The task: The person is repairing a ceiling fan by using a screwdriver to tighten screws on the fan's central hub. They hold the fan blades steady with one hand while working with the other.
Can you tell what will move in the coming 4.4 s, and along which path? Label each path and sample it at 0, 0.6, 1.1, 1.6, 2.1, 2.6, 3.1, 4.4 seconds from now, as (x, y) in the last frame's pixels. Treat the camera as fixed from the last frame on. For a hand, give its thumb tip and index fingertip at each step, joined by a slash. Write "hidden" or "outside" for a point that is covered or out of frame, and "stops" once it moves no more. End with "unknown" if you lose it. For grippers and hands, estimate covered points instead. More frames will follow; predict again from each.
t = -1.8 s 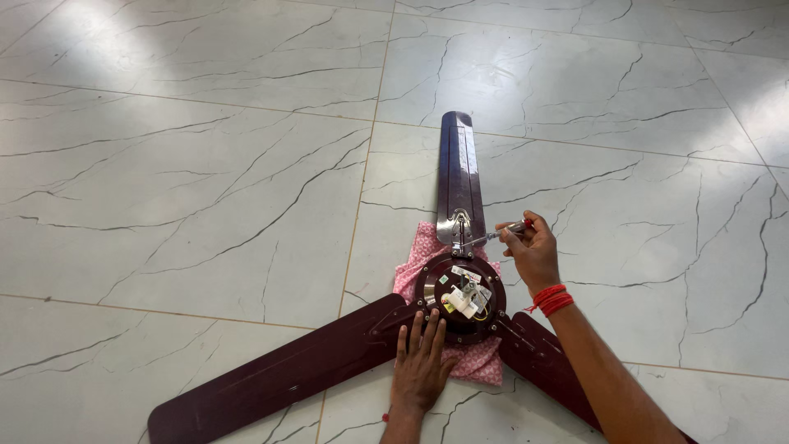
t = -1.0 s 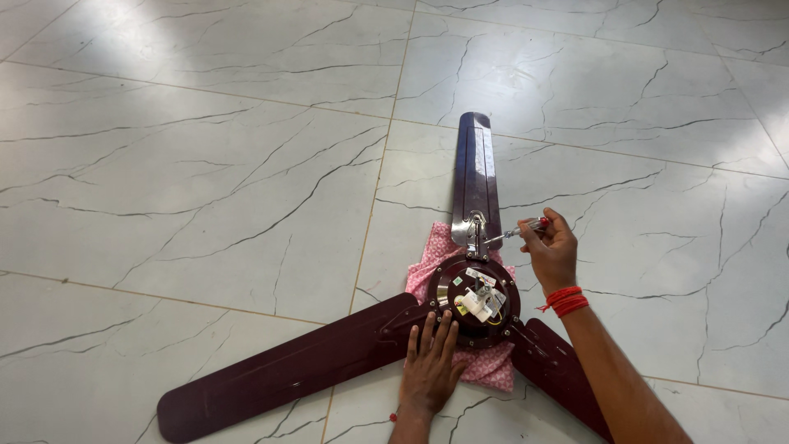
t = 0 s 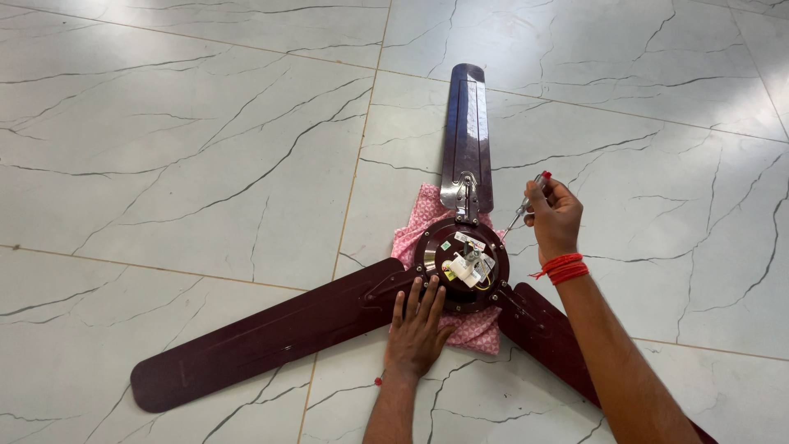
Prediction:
clear screwdriver with red cap: (526, 202) (510, 192) (502, 201) (498, 201) stops
right hand: (531, 184)/(529, 185) (518, 188)/(530, 164) (506, 200)/(515, 177) (501, 200)/(508, 178) (495, 199)/(499, 180) (495, 197)/(497, 179) (491, 204)/(499, 183) (477, 202)/(493, 178)

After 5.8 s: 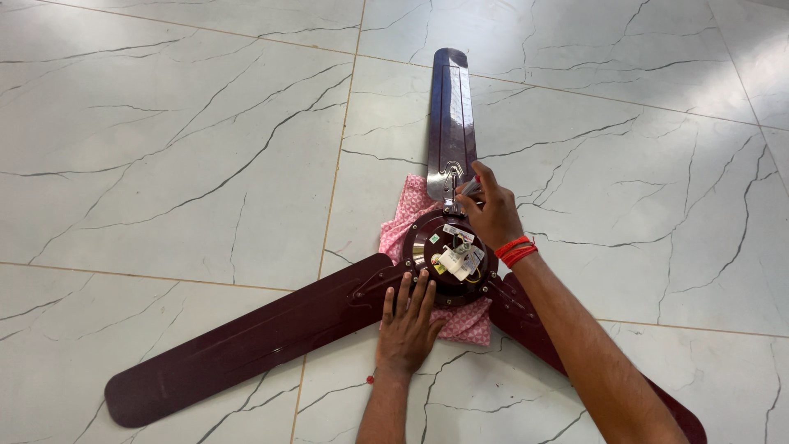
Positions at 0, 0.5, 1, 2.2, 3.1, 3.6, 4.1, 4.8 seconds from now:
clear screwdriver with red cap: (465, 191) (460, 184) (453, 186) (458, 189) (464, 190) (462, 191) (462, 196) (528, 263)
right hand: (457, 197)/(470, 164) (450, 192)/(457, 160) (445, 192)/(453, 160) (450, 191)/(454, 169) (449, 189)/(471, 177) (447, 190)/(469, 181) (446, 188)/(468, 190) (524, 265)/(537, 256)

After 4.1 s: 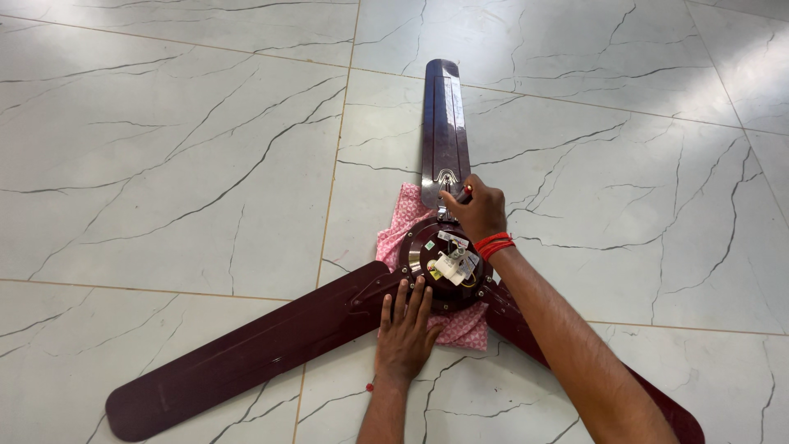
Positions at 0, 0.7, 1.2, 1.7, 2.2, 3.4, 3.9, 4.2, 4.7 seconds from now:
clear screwdriver with red cap: (457, 201) (525, 266) (520, 294) (518, 292) (514, 294) (488, 319) (470, 305) (460, 294) (432, 275)
left hand: (444, 327)/(427, 286) (442, 329)/(424, 288) (444, 332)/(426, 290) (443, 332)/(426, 291) (443, 334)/(426, 292) (433, 335)/(426, 292) (392, 334)/(377, 268) (381, 356)/(368, 266) (353, 330)/(370, 268)
right hand: (442, 194)/(464, 196) (520, 268)/(533, 260) (510, 295)/(522, 286) (508, 295)/(518, 281) (495, 288)/(520, 276) (475, 318)/(482, 306) (459, 304)/(465, 291) (450, 296)/(458, 287) (424, 281)/(437, 263)

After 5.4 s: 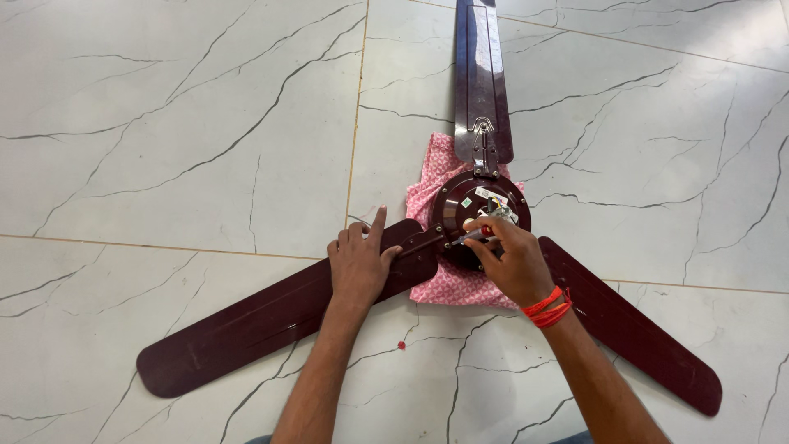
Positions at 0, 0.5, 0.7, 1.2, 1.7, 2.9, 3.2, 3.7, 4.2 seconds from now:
clear screwdriver with red cap: (471, 236) (468, 237) (467, 238) (467, 234) (461, 224) (457, 222) (449, 220) (442, 223) (431, 227)
left hand: (400, 249)/(380, 209) (382, 241)/(375, 228) (381, 239)/(376, 228) (380, 240)/(376, 229) (380, 240)/(375, 230) (377, 241)/(373, 231) (391, 250)/(377, 223) (408, 297)/(402, 217) (396, 290)/(404, 220)
right hand: (466, 245)/(470, 225) (457, 236)/(474, 217) (459, 245)/(469, 220) (465, 240)/(474, 208) (456, 228)/(464, 204) (444, 220)/(467, 218) (434, 214)/(457, 213) (434, 230)/(444, 219) (440, 224)/(452, 224)

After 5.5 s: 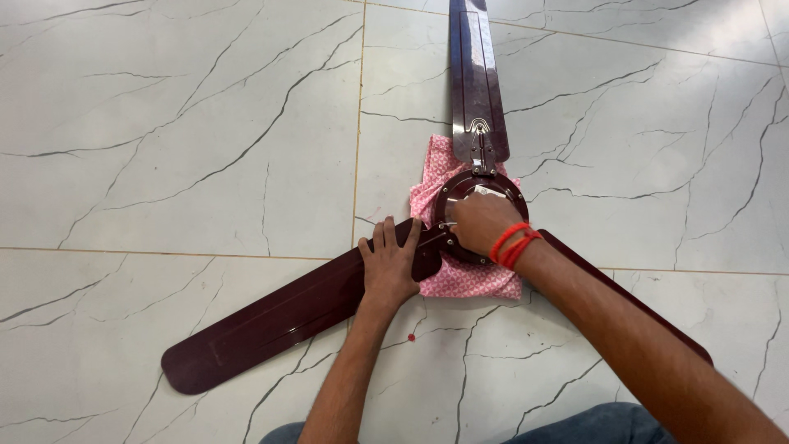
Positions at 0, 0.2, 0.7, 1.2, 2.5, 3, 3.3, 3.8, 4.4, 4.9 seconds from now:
clear screwdriver with red cap: (452, 224) (472, 240) (471, 252) (471, 241) (463, 231) (464, 231) (461, 230) (463, 226) (470, 222) (478, 226)
right hand: (458, 231)/(467, 225) (474, 247)/(475, 238) (472, 256)/(478, 258) (473, 246)/(473, 241) (450, 236)/(461, 214) (468, 242)/(464, 216) (458, 237)/(464, 215) (450, 232)/(462, 204) (459, 229)/(476, 208) (466, 229)/(487, 218)

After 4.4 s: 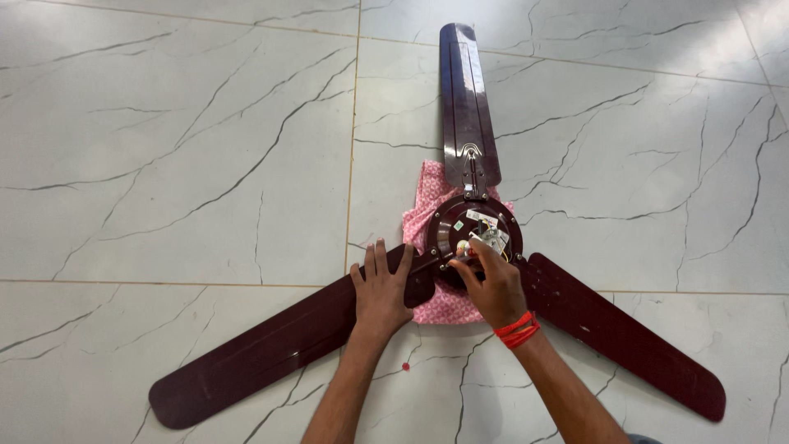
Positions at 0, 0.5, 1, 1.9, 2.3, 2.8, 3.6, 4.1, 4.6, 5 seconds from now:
right hand: (452, 264)/(468, 242) (459, 264)/(479, 252) (452, 266)/(461, 248) (443, 260)/(456, 246) (445, 260)/(455, 238) (450, 269)/(464, 257) (436, 254)/(462, 264) (458, 266)/(460, 254) (455, 272)/(458, 245) (448, 265)/(463, 252)

